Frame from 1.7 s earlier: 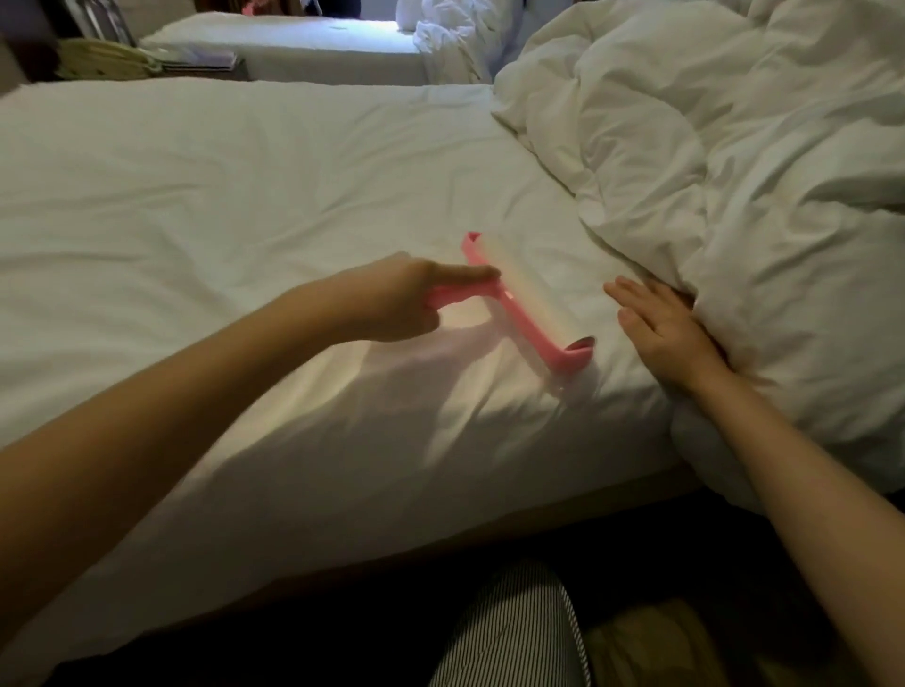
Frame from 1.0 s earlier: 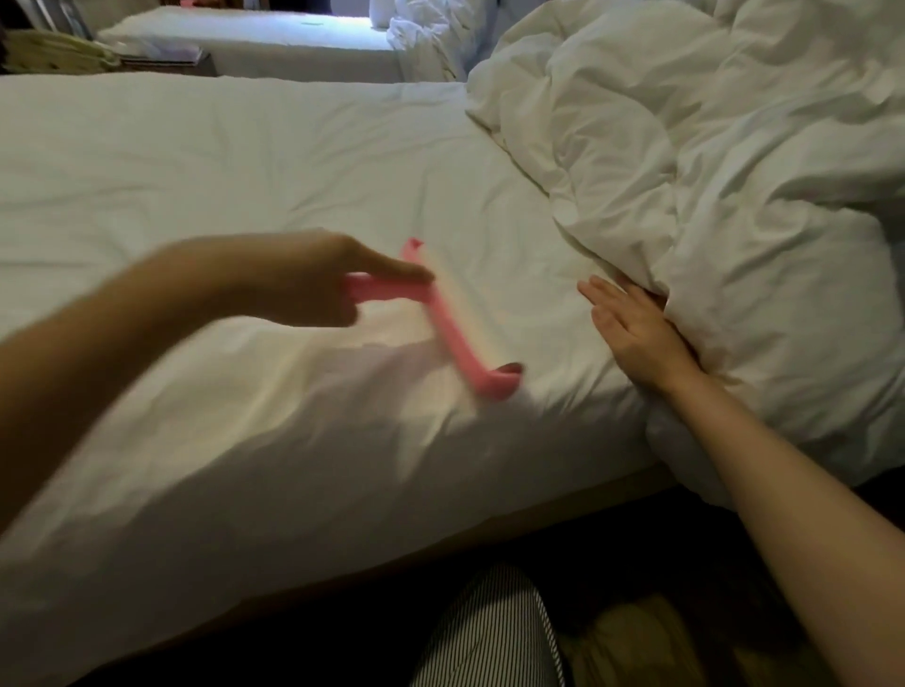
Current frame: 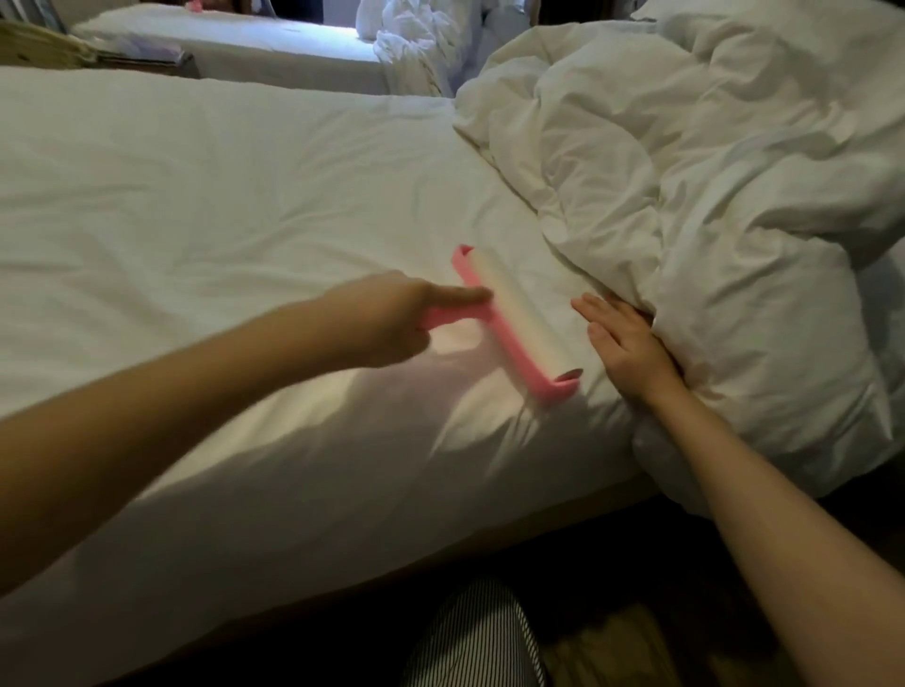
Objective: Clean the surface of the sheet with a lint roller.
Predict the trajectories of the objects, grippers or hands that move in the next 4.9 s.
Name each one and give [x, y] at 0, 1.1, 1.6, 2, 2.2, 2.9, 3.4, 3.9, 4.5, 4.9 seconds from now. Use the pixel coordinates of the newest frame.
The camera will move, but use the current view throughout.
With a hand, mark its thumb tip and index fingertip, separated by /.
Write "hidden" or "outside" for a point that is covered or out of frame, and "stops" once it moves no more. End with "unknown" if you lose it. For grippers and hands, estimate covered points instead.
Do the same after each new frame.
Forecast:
pink lint roller: [511, 319] [331, 296] [354, 272] [421, 245] [357, 287] [361, 290] [395, 239] [355, 211] [358, 228] [345, 230]
left hand: [406, 315]/[485, 278] [291, 290]/[314, 252] [301, 268]/[343, 238] [379, 245]/[407, 226] [303, 281]/[340, 252] [299, 280]/[334, 243] [335, 231]/[369, 186] [351, 254]/[350, 195] [320, 246]/[341, 221] [301, 238]/[330, 205]
right hand: [589, 325]/[570, 303] [487, 284]/[489, 261] [480, 290]/[501, 261] [482, 293]/[502, 264] [476, 296]/[498, 264] [513, 269]/[511, 280] [501, 272]/[502, 285] [439, 275]/[453, 251] stops

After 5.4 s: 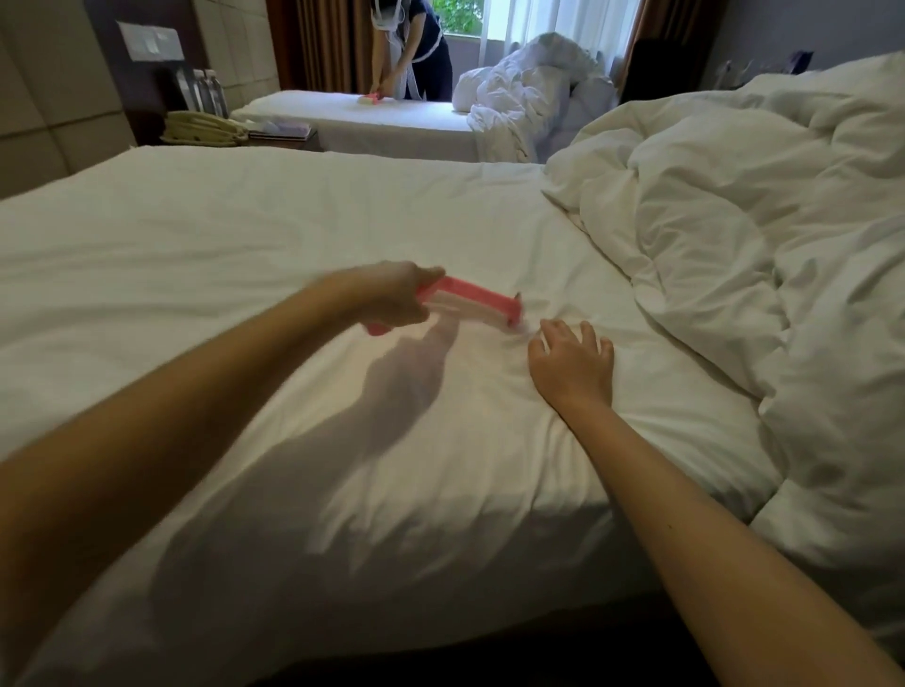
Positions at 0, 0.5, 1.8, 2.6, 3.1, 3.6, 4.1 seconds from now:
pink lint roller: [454, 293] [431, 320] [429, 249] [425, 268] [428, 273] [458, 230] [469, 226]
left hand: [417, 304]/[443, 265] [392, 308]/[421, 285] [408, 261]/[425, 235] [398, 276]/[420, 257] [397, 283]/[421, 257] [446, 245]/[458, 220] [446, 238]/[471, 222]
right hand: [539, 338]/[543, 318] [541, 336]/[546, 315] [481, 317]/[506, 300] [484, 309]/[503, 293] [497, 313]/[508, 298] [499, 293]/[515, 275] [506, 287]/[519, 271]

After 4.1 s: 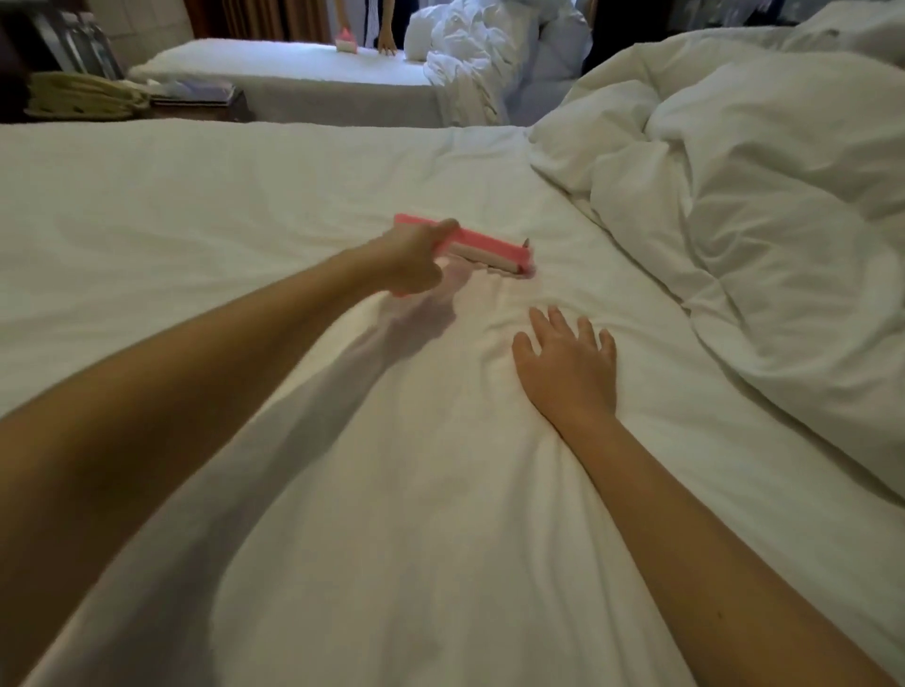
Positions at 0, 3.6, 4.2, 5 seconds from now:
pink lint roller: [462, 244] [631, 384] [692, 599] [800, 570]
left hand: [431, 265]/[463, 234] [516, 400]/[611, 348] [466, 528]/[695, 564] [603, 531]/[785, 510]
right hand: [524, 332]/[535, 301] [770, 559]/[768, 482] [838, 598]/[827, 511] [856, 586]/[832, 512]

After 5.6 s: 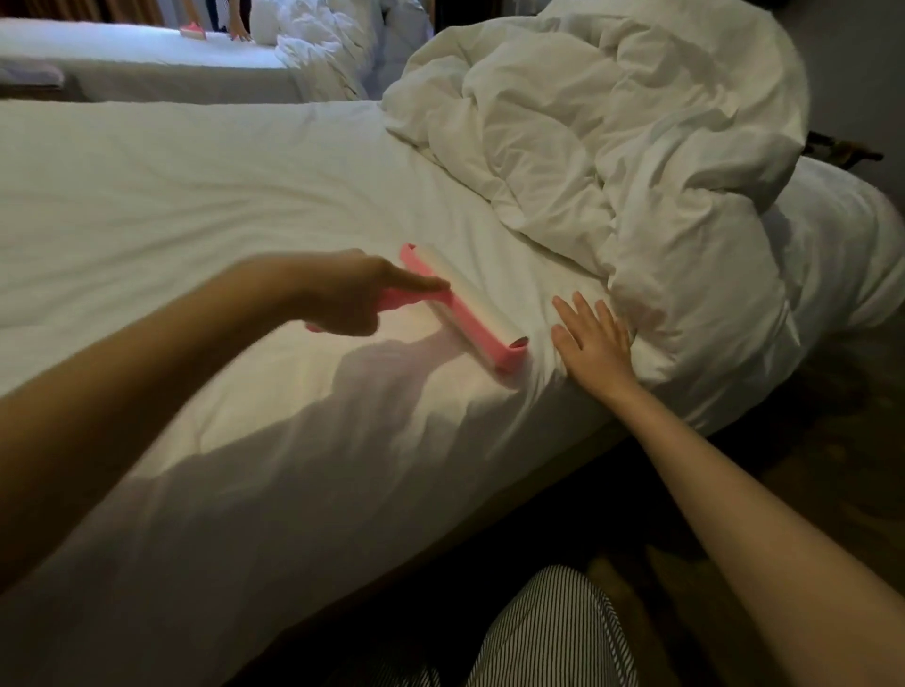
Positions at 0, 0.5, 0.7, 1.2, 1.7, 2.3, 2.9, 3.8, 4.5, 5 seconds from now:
pink lint roller: [458, 303] [375, 339] [332, 358] [336, 363] [218, 290] [218, 288] [297, 235] [351, 220] [310, 243] [271, 257]
left hand: [358, 305]/[460, 275] [269, 352]/[375, 301] [200, 387]/[304, 327] [199, 387]/[325, 328] [147, 322]/[197, 250] [131, 311]/[206, 250] [263, 245]/[287, 211] [329, 234]/[346, 205] [263, 248]/[299, 212] [222, 265]/[252, 203]
right hand: [552, 324]/[553, 296] [494, 335]/[480, 305] [481, 350]/[470, 316] [451, 339]/[437, 308] [368, 311]/[370, 284] [359, 315]/[366, 283] [406, 263]/[426, 245] [405, 270]/[421, 246] [411, 266]/[433, 245] [423, 248]/[420, 264]

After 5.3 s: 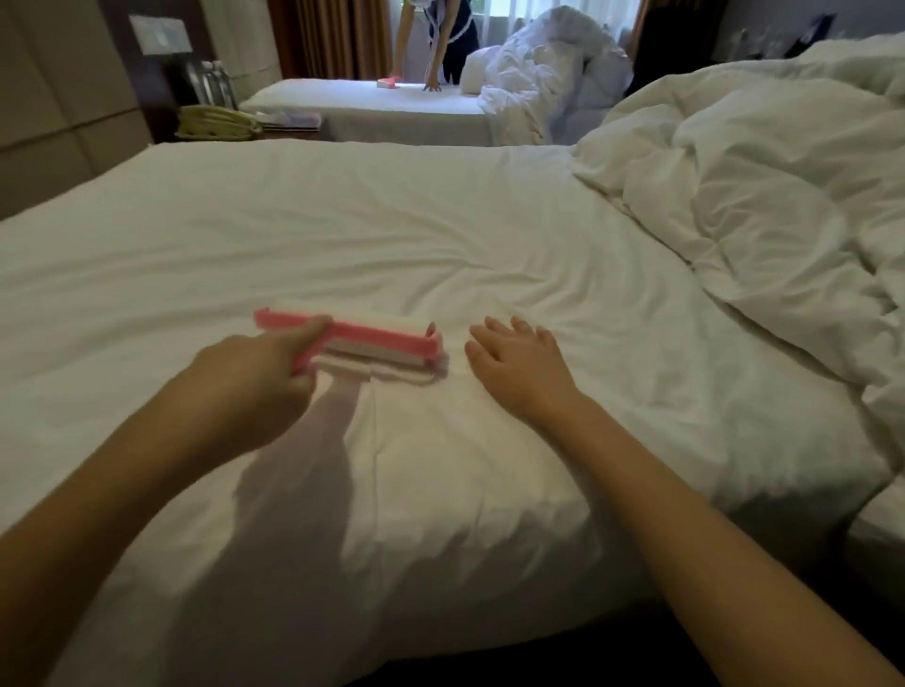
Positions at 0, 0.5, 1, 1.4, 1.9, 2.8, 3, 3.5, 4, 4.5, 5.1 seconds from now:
pink lint roller: [348, 336] [360, 347] [349, 377] [378, 315] [387, 305] [243, 406] [180, 470] [176, 477] [229, 429] [325, 250] [287, 353]
left hand: [317, 359]/[342, 306] [350, 380]/[365, 318] [350, 443]/[356, 360] [380, 352]/[381, 297] [382, 340]/[380, 286] [192, 482]/[251, 377] [140, 545]/[180, 419] [126, 570]/[191, 442] [195, 485]/[244, 393] [298, 276]/[312, 221] [216, 387]/[261, 317]
right hand: [472, 341]/[469, 318] [481, 348]/[477, 318] [505, 337]/[502, 327] [487, 367]/[487, 333] [484, 368]/[481, 337] [475, 362]/[476, 336] [400, 366]/[396, 333] [414, 380]/[412, 346] [416, 384]/[411, 350] [413, 373]/[412, 358] [424, 380]/[421, 364]

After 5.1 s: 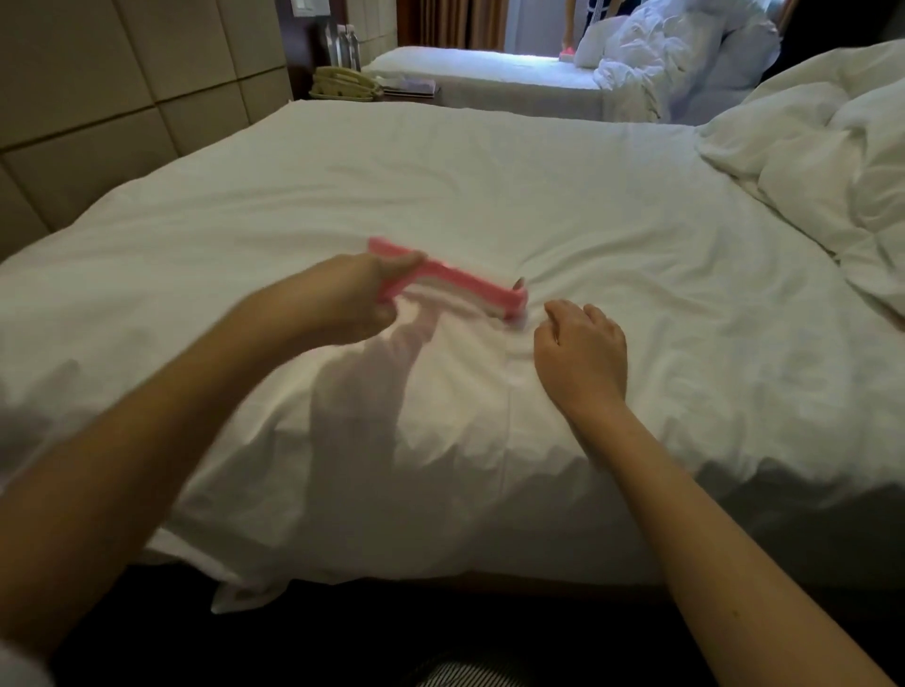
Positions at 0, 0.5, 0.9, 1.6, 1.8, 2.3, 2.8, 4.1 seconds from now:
pink lint roller: [444, 276] [342, 341] [471, 258] [462, 265] [368, 322] [401, 300] [406, 266] [427, 248]
left hand: [388, 294]/[426, 242] [243, 369]/[330, 309] [417, 300]/[458, 242] [421, 283]/[445, 238] [292, 337]/[342, 291] [337, 331]/[374, 262] [368, 303]/[383, 246] [418, 275]/[405, 245]
right hand: [551, 322]/[544, 310] [550, 325]/[545, 318] [538, 325]/[534, 309] [545, 327]/[538, 306] [545, 329]/[541, 305] [549, 325]/[539, 324] [490, 313]/[485, 305] [505, 320]/[529, 253]

